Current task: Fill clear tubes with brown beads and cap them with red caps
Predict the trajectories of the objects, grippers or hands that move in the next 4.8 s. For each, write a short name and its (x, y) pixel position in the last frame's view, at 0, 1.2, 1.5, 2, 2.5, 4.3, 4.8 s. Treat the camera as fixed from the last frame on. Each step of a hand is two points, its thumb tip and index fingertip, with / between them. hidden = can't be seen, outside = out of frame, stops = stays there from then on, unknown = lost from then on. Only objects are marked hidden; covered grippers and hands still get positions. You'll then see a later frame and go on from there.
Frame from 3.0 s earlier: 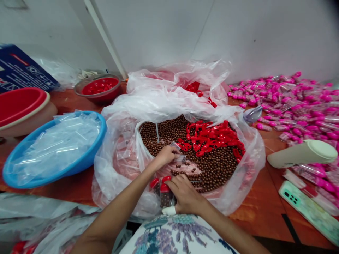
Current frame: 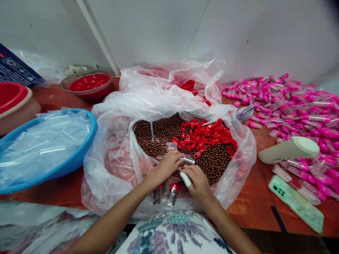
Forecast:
clear plastic tube: (188, 160) (186, 161) (185, 163) (188, 167) (188, 169) (184, 176) (184, 179)
red flip cap: hidden (202, 156) (194, 159) (193, 160) (191, 163) (188, 168) (186, 170)
left hand: (184, 159)/(187, 157) (187, 163)/(187, 158) (186, 166)/(187, 159) (186, 170)/(186, 162) (187, 173)/(186, 166) (178, 161)/(192, 165) (183, 164)/(188, 177)
right hand: (185, 177)/(179, 173) (201, 160)/(201, 152) (195, 164)/(194, 154) (185, 176)/(191, 156) (188, 176)/(189, 159) (185, 179)/(187, 160) (182, 182)/(184, 164)

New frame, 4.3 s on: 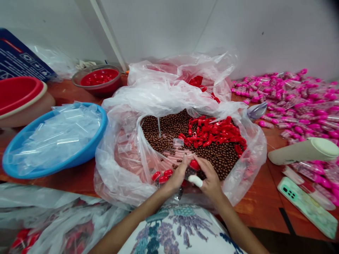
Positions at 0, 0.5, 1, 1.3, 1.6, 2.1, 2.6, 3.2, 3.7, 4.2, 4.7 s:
clear plastic tube: (190, 172) (189, 175) (161, 191) (163, 186) (163, 186) (163, 186) (163, 186) (163, 186) hidden hidden hidden
red flip cap: (194, 164) (192, 166) (162, 183) (163, 179) (163, 179) (163, 179) (163, 179) (163, 179) hidden hidden hidden
clear plastic tube: (179, 143) (179, 143) (178, 142) (178, 144) (177, 144) (178, 147) (197, 154) (196, 154) (194, 156) (191, 165) (184, 160)
red flip cap: hidden hidden hidden hidden hidden hidden (214, 154) (210, 149) (200, 153) (195, 157) (187, 151)
left hand: (186, 156)/(199, 162) (190, 160)/(195, 173) (178, 143)/(180, 144) (180, 147)/(183, 141) (178, 147)/(181, 140) (182, 150)/(181, 147) (197, 153)/(195, 151) (196, 154)/(195, 150) (195, 159)/(195, 153) (189, 149)/(199, 164) (181, 145)/(193, 159)
right hand: (192, 175)/(194, 157) (189, 178)/(191, 161) (166, 208)/(167, 170) (175, 187)/(168, 175) (202, 161)/(194, 154) (201, 150)/(200, 146) (219, 159)/(216, 151) (214, 156)/(213, 148) (208, 166)/(202, 151) (192, 171)/(195, 154) (202, 166)/(202, 151)

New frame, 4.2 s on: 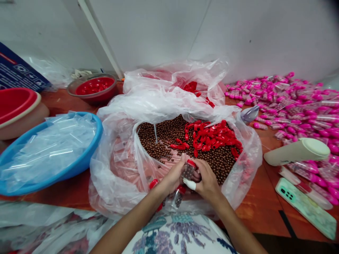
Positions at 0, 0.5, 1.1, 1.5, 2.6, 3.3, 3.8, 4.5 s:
clear plastic tube: (189, 171) (181, 167) (178, 167) (185, 172) (183, 170) (183, 174) (139, 181) hidden
red flip cap: (192, 163) (184, 158) (182, 157) (190, 165) (188, 162) (185, 167) (143, 174) hidden
bunch of red-capped bead tubes: hidden hidden hidden hidden hidden hidden (157, 196) (163, 185)
left hand: (186, 156)/(197, 171) (178, 152)/(190, 165) (176, 151)/(187, 165) (185, 157)/(194, 171) (183, 156)/(192, 168) (185, 158)/(190, 172) (143, 170)/(151, 172) (160, 201)/(156, 177)
right hand: (190, 178)/(192, 160) (200, 172)/(199, 156) (211, 167)/(203, 164) (197, 162)/(192, 159) (199, 171)/(198, 166) (183, 182)/(186, 163) (191, 195)/(172, 190) (164, 200)/(166, 176)

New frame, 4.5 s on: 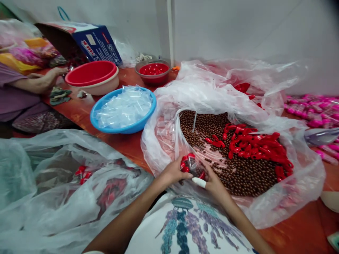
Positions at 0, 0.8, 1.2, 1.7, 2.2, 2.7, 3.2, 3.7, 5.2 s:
bunch of red-capped bead tubes: (192, 167) (124, 162) (92, 169) stops
clear plastic tube: hidden hidden hidden hidden hidden (191, 138) (217, 158) (237, 167) (217, 153)
left hand: (192, 177)/(189, 157) (103, 180)/(95, 159) (93, 161)/(86, 152) (177, 129)/(182, 128) (174, 137)/(176, 128) (197, 141)/(195, 135) (217, 158)/(220, 156) (237, 169)/(239, 166) (218, 156)/(217, 151)
right hand: (195, 178)/(198, 160) (109, 190)/(98, 157) (151, 193)/(136, 186) (203, 175)/(198, 170) (210, 170)/(204, 164) (230, 152)/(223, 144) (258, 167)/(252, 158) (263, 173)/(257, 163) (228, 151)/(227, 143)

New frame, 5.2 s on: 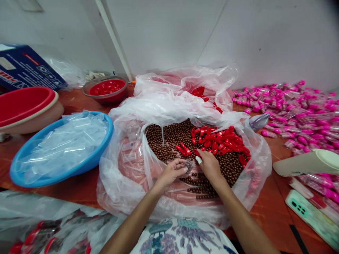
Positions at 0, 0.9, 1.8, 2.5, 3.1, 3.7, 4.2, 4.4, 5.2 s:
clear plastic tube: (188, 167) (190, 174) (192, 175) (187, 178) (187, 179) (183, 172) (184, 172) (187, 175) (182, 195)
red flip cap: (197, 152) (196, 167) (195, 167) (190, 170) (192, 170) (187, 164) (187, 164) (189, 167) (182, 184)
left hand: (188, 170)/(188, 163) (192, 175)/(193, 166) (191, 167)/(195, 166) (187, 165)/(194, 163) (188, 164)/(196, 162) (182, 159)/(191, 159) (183, 161)/(194, 164) (185, 162)/(195, 167) (180, 157)/(184, 156)
right hand: (200, 158)/(197, 150) (202, 173)/(197, 166) (193, 182)/(194, 164) (192, 183)/(190, 168) (198, 174)/(191, 169) (215, 173)/(207, 165) (205, 172)/(199, 167) (193, 178)/(195, 161) (183, 207)/(182, 179)

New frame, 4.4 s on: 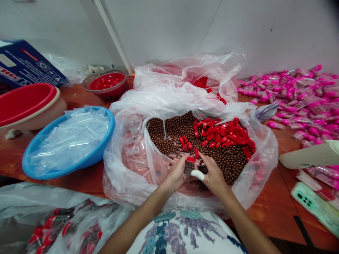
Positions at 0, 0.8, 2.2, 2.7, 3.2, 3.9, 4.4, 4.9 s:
clear plastic tube: (189, 167) (184, 187) hidden hidden (179, 184) stops
red flip cap: (191, 159) (184, 176) hidden hidden (176, 178) stops
handful of clear tubes: hidden hidden hidden hidden (156, 120) (163, 133) stops
left hand: (187, 155)/(196, 159) (181, 150)/(185, 148) (134, 117)/(134, 112) (135, 114)/(140, 115) unknown
right hand: (194, 171)/(197, 154) (185, 198)/(184, 171) (151, 136)/(152, 124) (137, 125)/(138, 116) (154, 129)/(160, 111) (180, 147)/(180, 136) (179, 167)/(176, 157) (192, 148)/(186, 141)

